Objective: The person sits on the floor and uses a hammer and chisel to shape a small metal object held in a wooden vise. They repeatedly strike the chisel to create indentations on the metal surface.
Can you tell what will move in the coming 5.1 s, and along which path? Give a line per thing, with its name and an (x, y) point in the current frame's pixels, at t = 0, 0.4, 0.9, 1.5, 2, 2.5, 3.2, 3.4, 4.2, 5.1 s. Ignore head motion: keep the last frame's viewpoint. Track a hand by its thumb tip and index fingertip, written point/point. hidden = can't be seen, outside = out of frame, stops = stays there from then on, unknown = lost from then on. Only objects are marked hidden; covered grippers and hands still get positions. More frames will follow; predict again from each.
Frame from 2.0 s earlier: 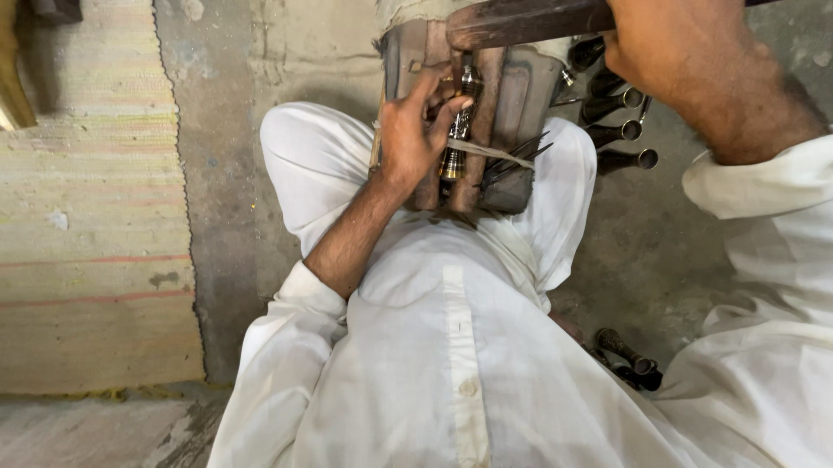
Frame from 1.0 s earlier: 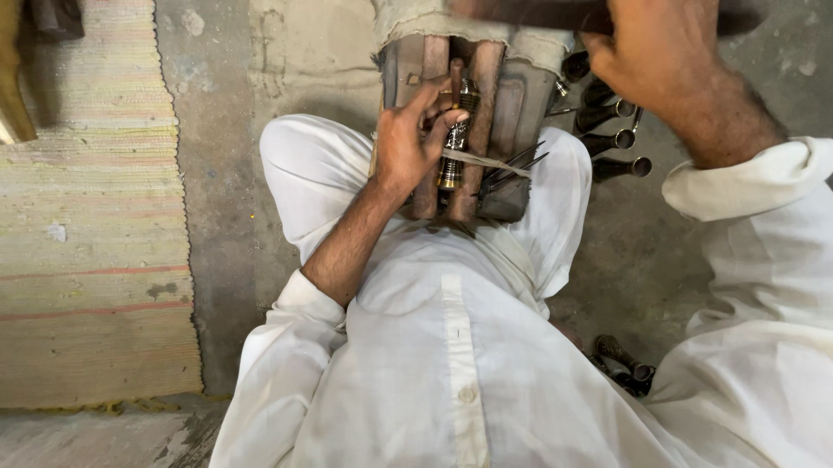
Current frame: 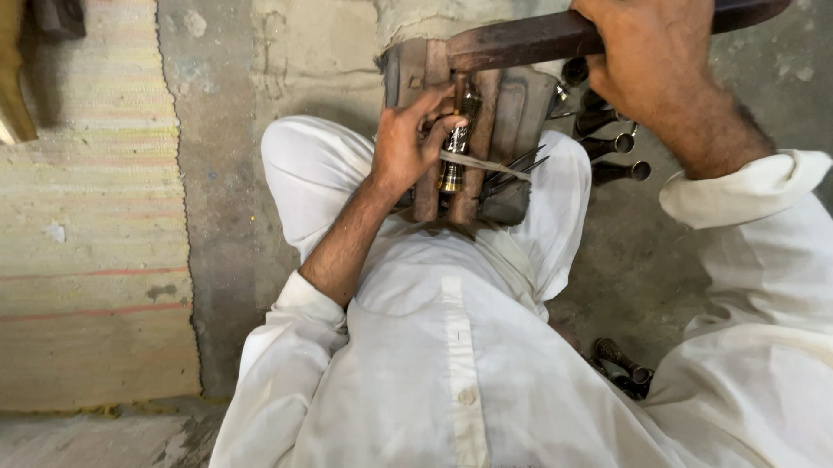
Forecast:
dark wooden mallet stick: (596, 31) (602, 35) (580, 82) (602, 73) (511, 66) (467, 69) (547, 145) (555, 134) (586, 81) (613, 64)
small chisel: (459, 91) (464, 96) (488, 82) (482, 85) (418, 74) (392, 101) (469, 99) (466, 97) (467, 94) (471, 90)
left hand: (462, 121)/(454, 81) (466, 121)/(461, 82) (483, 110)/(488, 75) (477, 110)/(479, 72) (438, 98)/(425, 64) (411, 122)/(402, 94) (463, 123)/(474, 81) (463, 121)/(467, 81) stops
right hand: (596, 46)/(596, 23) (608, 50)/(597, 23) (569, 112)/(585, 78) (611, 94)/(613, 68) (472, 87)/(503, 55) (425, 99)/(436, 73) (513, 160)/(512, 137) (524, 158)/(529, 132) (593, 97)/(595, 74) (616, 81)/(618, 53)

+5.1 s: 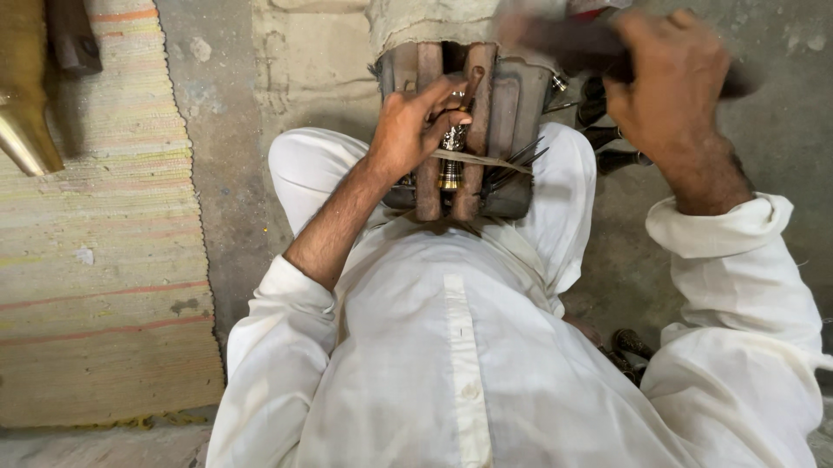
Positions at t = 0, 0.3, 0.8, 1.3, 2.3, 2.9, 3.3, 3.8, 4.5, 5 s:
dark wooden mallet stick: (612, 52) (601, 50) (611, 64) (622, 56) (589, 35) (605, 17) (599, 19) (601, 41) (463, 68) (540, 56)
small chisel: (471, 90) (470, 90) (475, 95) (481, 98) (459, 76) (465, 73) (466, 74) (468, 79) (390, 67) (457, 66)
left hand: (465, 119)/(463, 77) (468, 117)/(465, 77) (470, 117)/(472, 79) (475, 123)/(481, 83) (459, 101)/(450, 67) (467, 100)/(454, 64) (469, 101)/(459, 62) (467, 104)/(460, 66) (418, 83)/(402, 54) (471, 88)/(463, 50)
right hand: (617, 69)/(617, 40) (611, 78)/(612, 52) (624, 77)/(620, 48) (621, 79)/(632, 56) (583, 69)/(588, 24) (606, 50)/(602, 12) (602, 40)/(604, 6) (599, 58)/(599, 23) (418, 93)/(453, 73) (492, 79)/(497, 56)

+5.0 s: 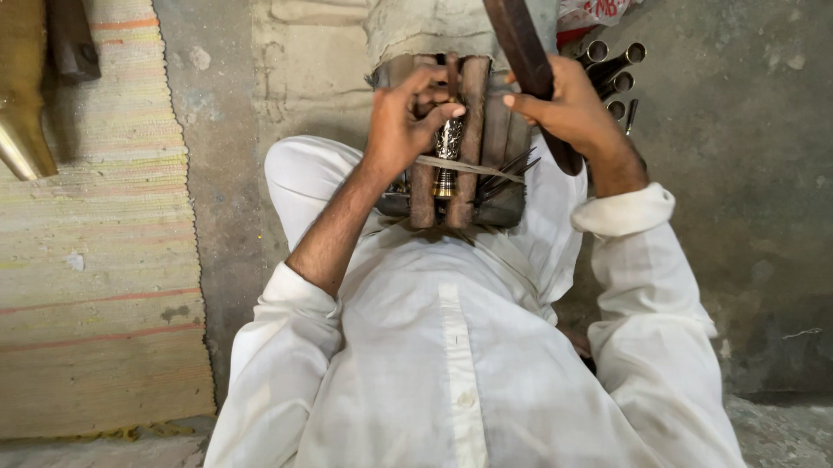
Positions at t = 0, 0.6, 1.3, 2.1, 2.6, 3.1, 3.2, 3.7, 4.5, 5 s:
dark wooden mallet stick: (534, 72) (578, 56) (590, 63) (613, 47) (573, 81) (571, 52) (574, 41) (589, 39) (598, 24) (589, 44)
small chisel: (453, 79) (462, 89) (467, 88) (467, 92) (448, 88) (449, 94) (448, 88) (454, 90) stops
left hand: (467, 101)/(459, 64) (463, 113)/(452, 80) (467, 111)/(458, 77) (466, 115)/(460, 79) (455, 114)/(443, 78) (451, 112)/(435, 82) (451, 111)/(436, 77) (458, 114)/(443, 79) stops
right hand: (487, 92)/(492, 71) (550, 81)/(572, 65) (595, 77)/(594, 44) (587, 71)/(604, 33) (556, 104)/(576, 83) (572, 58)/(574, 26) (578, 53)/(572, 28) (590, 61)/(592, 31) (589, 52)/(594, 23) (585, 55)/(586, 21)

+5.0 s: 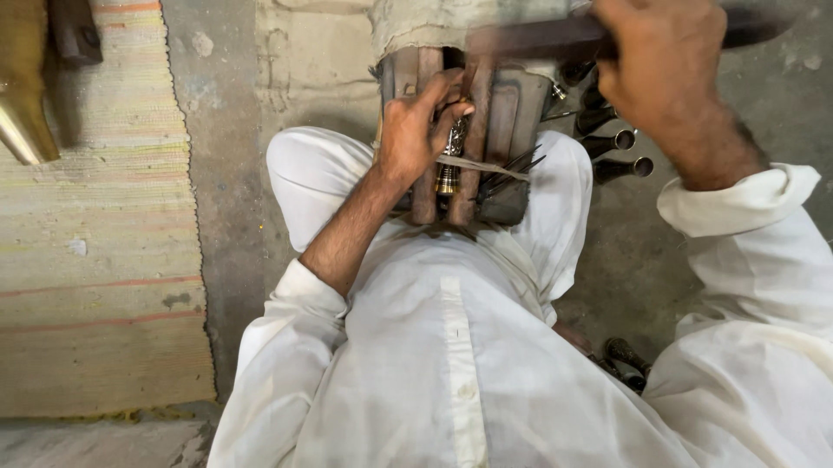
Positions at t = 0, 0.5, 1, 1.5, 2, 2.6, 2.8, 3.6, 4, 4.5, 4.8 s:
dark wooden mallet stick: (601, 36) (608, 39) (605, 51) (571, 108) (603, 109) (613, 118) (616, 120) (643, 107) (609, 117) (614, 86) (622, 73)
small chisel: (467, 81) (466, 80) (433, 58) (490, 90) (496, 92) (497, 98) (498, 101) (502, 95) (492, 91) (492, 85) (497, 85)
left hand: (466, 106)/(457, 70) (468, 104)/(459, 65) (445, 68)/(439, 40) (478, 112)/(489, 77) (483, 109)/(495, 79) (468, 113)/(494, 86) (467, 115)/(492, 90) (484, 110)/(503, 79) (481, 114)/(487, 79) (486, 108)/(485, 78) (488, 109)/(489, 74)
right hand: (597, 47)/(600, 13) (608, 44)/(609, 22) (589, 69)/(604, 45) (550, 140)/(564, 118) (608, 131)/(619, 93) (617, 135)/(632, 101) (621, 140)/(631, 104) (620, 132)/(650, 100) (585, 138)/(605, 121) (616, 105)/(624, 74) (619, 96)/(629, 68)

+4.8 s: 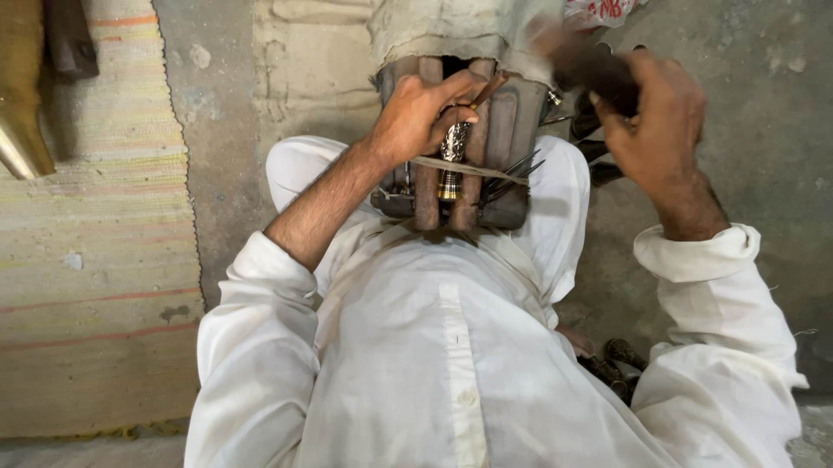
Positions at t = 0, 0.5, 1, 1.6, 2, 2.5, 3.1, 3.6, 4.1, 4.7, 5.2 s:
dark wooden mallet stick: (609, 78) (640, 71) (612, 101) (621, 99) (581, 116) (592, 116) (589, 122) (605, 119) (587, 135) (574, 137) (564, 145)
small chisel: (488, 91) (488, 96) (489, 98) (494, 90) (506, 94) (504, 96) (506, 98) (503, 105) (505, 107) (479, 77) (495, 123)
left hand: (479, 115)/(480, 81) (478, 115)/(484, 83) (471, 115)/(487, 86) (481, 115)/(490, 80) (488, 120)/(501, 84) (482, 118)/(493, 86) (480, 120)/(496, 86) (479, 126)/(497, 93) (481, 127)/(500, 95) (466, 111)/(474, 74) (470, 135)/(491, 110)
right hand: (607, 100)/(616, 73) (604, 105)/(630, 83) (617, 116)/(622, 95) (623, 111)/(632, 82) (562, 140)/(581, 121) (581, 132)/(600, 108) (578, 134)/(596, 115) (574, 139)/(597, 122) (582, 147)/(595, 131) (556, 164)/(570, 141) (545, 163)/(563, 141)

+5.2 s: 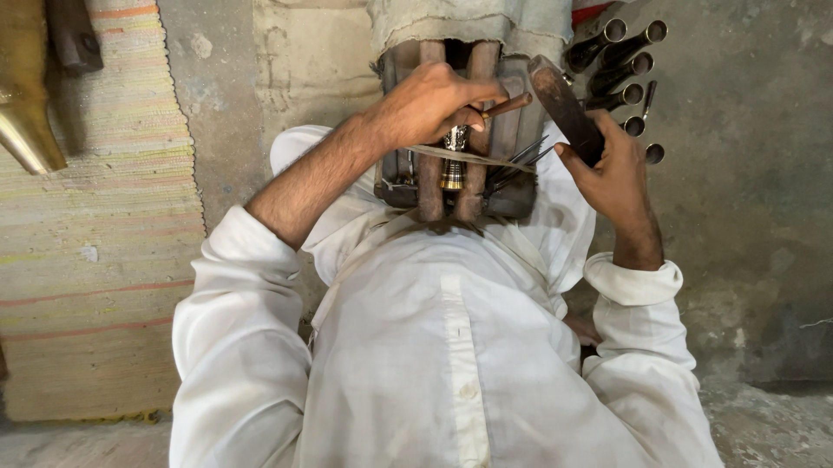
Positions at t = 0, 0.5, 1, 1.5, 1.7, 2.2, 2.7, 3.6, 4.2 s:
dark wooden mallet stick: (578, 127) (631, 118) (600, 123) (619, 117) (618, 121) (661, 113) (524, 74) (503, 66) (572, 133)
small chisel: (506, 107) (508, 104) (504, 103) (503, 106) (501, 109) (495, 115) (418, 58) (444, 72) (496, 110)
left hand: (481, 119)/(502, 93) (488, 126)/(499, 95) (485, 123)/(500, 91) (479, 122)/(501, 93) (481, 124)/(500, 98) (463, 121)/(490, 103) (439, 80)/(428, 55) (458, 95)/(453, 59) (476, 124)/(494, 100)
right hand: (558, 147)/(577, 124) (594, 134)/(618, 109) (596, 139)/(614, 109) (594, 133)/(615, 113) (601, 140)/(615, 113) (609, 138)/(633, 112) (484, 99)/(511, 76) (449, 92)/(453, 64) (550, 152)/(574, 125)

